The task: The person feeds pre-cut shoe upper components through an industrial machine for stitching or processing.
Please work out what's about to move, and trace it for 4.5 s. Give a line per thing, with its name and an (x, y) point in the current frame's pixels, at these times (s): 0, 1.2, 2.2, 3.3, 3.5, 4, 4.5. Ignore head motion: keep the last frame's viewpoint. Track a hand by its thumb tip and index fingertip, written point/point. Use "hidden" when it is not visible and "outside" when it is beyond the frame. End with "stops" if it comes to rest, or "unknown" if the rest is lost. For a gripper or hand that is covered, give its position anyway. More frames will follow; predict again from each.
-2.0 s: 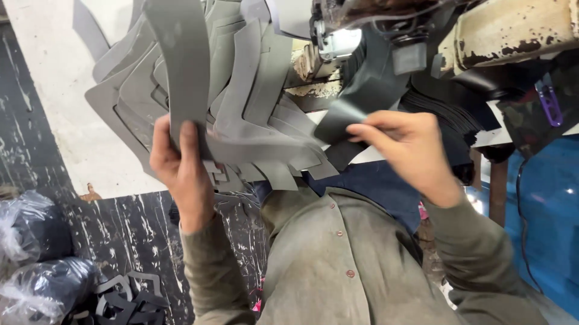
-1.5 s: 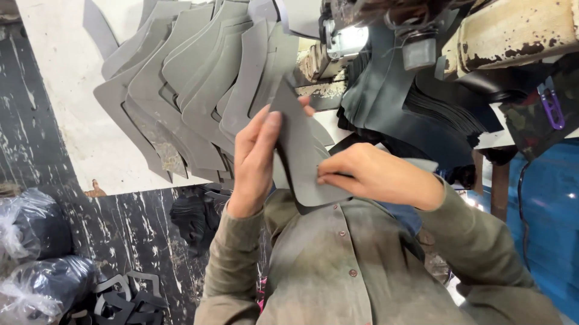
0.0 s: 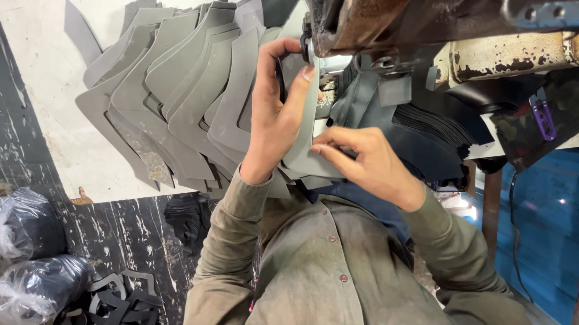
gray curved shoe upper piece: (302, 149) (327, 110) (306, 95) (300, 84) (302, 86) (300, 84) (299, 65)
left hand: (310, 72)/(300, 49) (304, 70)/(293, 37) (297, 99)/(296, 65) (299, 106)/(300, 64) (301, 107)/(301, 66) (302, 103)/(299, 63) (300, 111)/(298, 76)
right hand: (321, 149)/(316, 146) (339, 102)/(335, 96) (326, 96)/(319, 93) (322, 92)/(315, 92) (325, 92)/(317, 91) stops

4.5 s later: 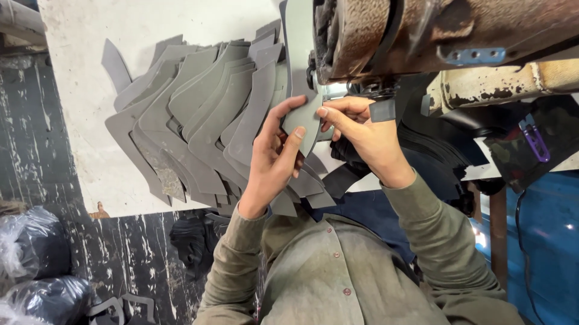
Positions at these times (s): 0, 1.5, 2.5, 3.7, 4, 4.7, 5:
gray curved shoe upper piece: (302, 90) (277, 59) (267, 68) stops
gray curved shoe upper piece: (238, 144) hidden (208, 141) (293, 160) (290, 164) (298, 160) (302, 134)
black curved leather piece: hidden (366, 140) (359, 149) (278, 129) (275, 119) (279, 107) (281, 115)
left hand: (303, 130)/(301, 100) (274, 51)/(272, 42) (203, 145)/(194, 139) (296, 125)/(297, 103) (295, 112)/(295, 94) (305, 104)/(295, 77) (301, 116)/(291, 89)
right hand: (325, 112)/(319, 110) (372, 178)/(367, 139) (363, 166)/(376, 163) (289, 195)/(286, 191) (289, 192)/(287, 188) (308, 164)/(308, 162) (314, 142)/(316, 140)

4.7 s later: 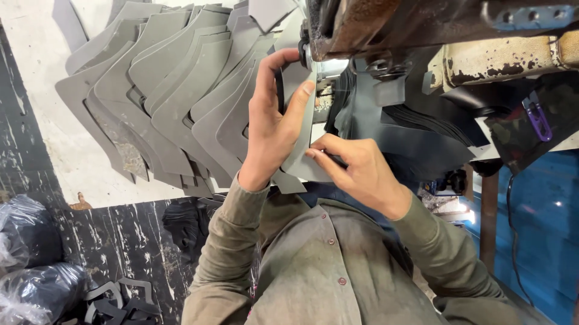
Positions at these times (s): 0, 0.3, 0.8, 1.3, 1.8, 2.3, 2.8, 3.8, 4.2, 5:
gray curved shoe upper piece: (301, 149) (305, 119) (307, 93) (323, 89) (306, 92) (294, 80) (282, 20) (275, 58) stops
black curved leather piece: (280, 90) (282, 99) (287, 115) hidden hidden hidden hidden hidden hidden hidden
gray curved shoe upper piece: hidden hidden hidden hidden (209, 128) (209, 128) (209, 128) (222, 122) (270, 145) (298, 200)
black curved leather piece: (373, 126) hidden hidden hidden hidden hidden hidden (395, 122) (313, 141) (273, 122)
left hand: (310, 86)/(298, 54) (306, 100)/(294, 69) (315, 110)/(298, 82) (297, 72)/(288, 44) (296, 93)/(292, 57) (295, 102)/(292, 69) (295, 55)/(292, 40) (211, 130)/(204, 117) (257, 172)/(261, 163) (286, 135)/(310, 127)
right hand: (313, 153)/(313, 151) (320, 129)/(321, 127) (348, 92)/(355, 79) (333, 104)/(330, 98) (321, 111)/(314, 111) (317, 100)/(311, 101) (324, 89)/(316, 88) (417, 126)/(414, 117) (298, 172)/(294, 169) (318, 210)/(317, 209)

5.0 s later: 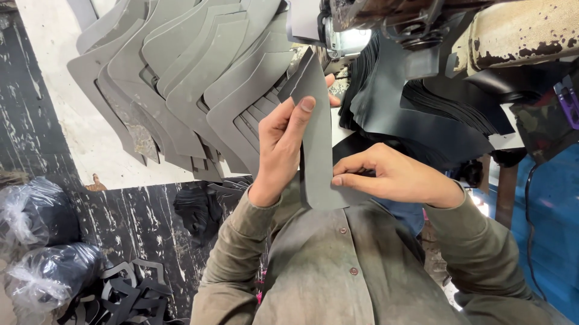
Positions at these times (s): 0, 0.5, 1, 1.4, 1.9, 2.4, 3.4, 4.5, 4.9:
gray curved shoe upper piece: (318, 167) (311, 154) (310, 140) (306, 143) (312, 129) (320, 86) (321, 92) (300, 8) (300, 5)
black curved leather piece: (294, 86) (296, 83) (297, 80) (294, 69) (291, 64) (300, 103) hidden hidden hidden
black curved leather piece: (380, 113) (380, 113) (380, 113) (380, 113) (380, 113) hidden hidden hidden (398, 101)
left hand: (307, 101)/(330, 95) (301, 89)/(307, 58) (320, 65)/(324, 44) (328, 62)/(315, 27) (319, 56)/(310, 30) (327, 99)/(312, 70) (318, 47)/(314, 14) (316, 26)/(312, 4) (294, 31)/outside
right hand: (336, 183)/(334, 183) (330, 176)/(326, 170) (312, 160)/(311, 160) (319, 147)/(314, 144) (332, 126)/(325, 123) (356, 81)/(359, 73) (338, 86)/(331, 86) (365, 70)/(356, 60) (409, 93)/(419, 92)

